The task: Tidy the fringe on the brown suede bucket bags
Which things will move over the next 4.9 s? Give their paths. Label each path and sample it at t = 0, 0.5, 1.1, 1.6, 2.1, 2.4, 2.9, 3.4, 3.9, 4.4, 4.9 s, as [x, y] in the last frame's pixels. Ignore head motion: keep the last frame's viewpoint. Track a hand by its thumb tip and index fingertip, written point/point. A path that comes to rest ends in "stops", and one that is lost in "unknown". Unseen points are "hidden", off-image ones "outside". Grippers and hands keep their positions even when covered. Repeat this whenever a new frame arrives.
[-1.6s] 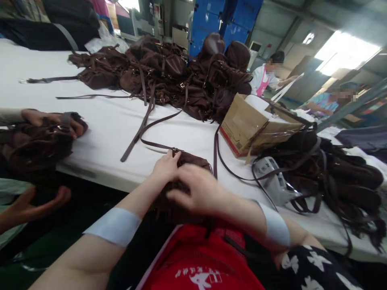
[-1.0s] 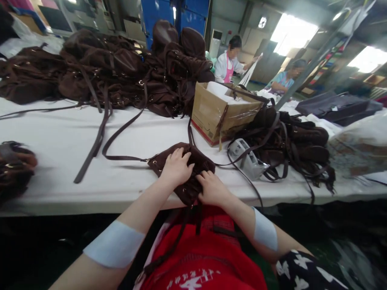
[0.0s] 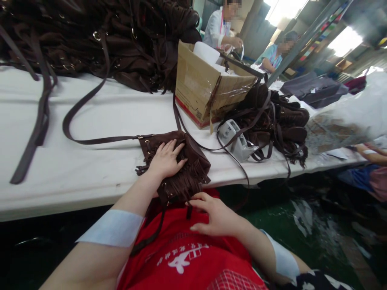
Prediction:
left hand: [186, 159]/[183, 144] [186, 159]/[183, 144] [186, 159]/[183, 144] [186, 159]/[182, 144] [181, 153]/[181, 142] [179, 150]/[181, 143] [180, 152]/[181, 142] stops
right hand: [194, 231]/[188, 204] [205, 234]/[191, 207] [185, 218]/[182, 223] [176, 219]/[176, 206] [172, 195]/[172, 176] [163, 202]/[172, 192] [195, 262]/[188, 245] [183, 184]/[183, 181] [206, 198]/[203, 191] [216, 178]/[211, 177] [205, 195]/[201, 191]

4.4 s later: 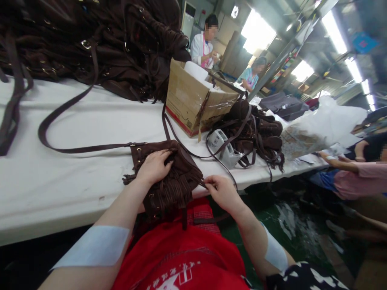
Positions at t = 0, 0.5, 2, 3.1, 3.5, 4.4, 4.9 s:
right hand: [208, 184]/[203, 184] [198, 203]/[194, 199] [185, 226]/[189, 223] [196, 203]/[191, 207] [185, 237]/[184, 217] [194, 217]/[199, 213] [182, 190]/[185, 182]

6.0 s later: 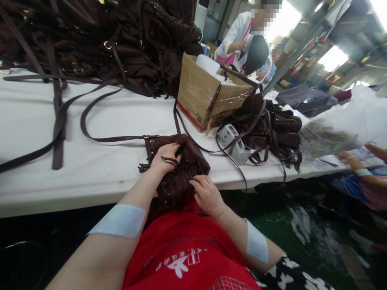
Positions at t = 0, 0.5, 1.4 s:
right hand: [197, 192]/[187, 183] [192, 200]/[193, 200] [215, 222]/[212, 216]

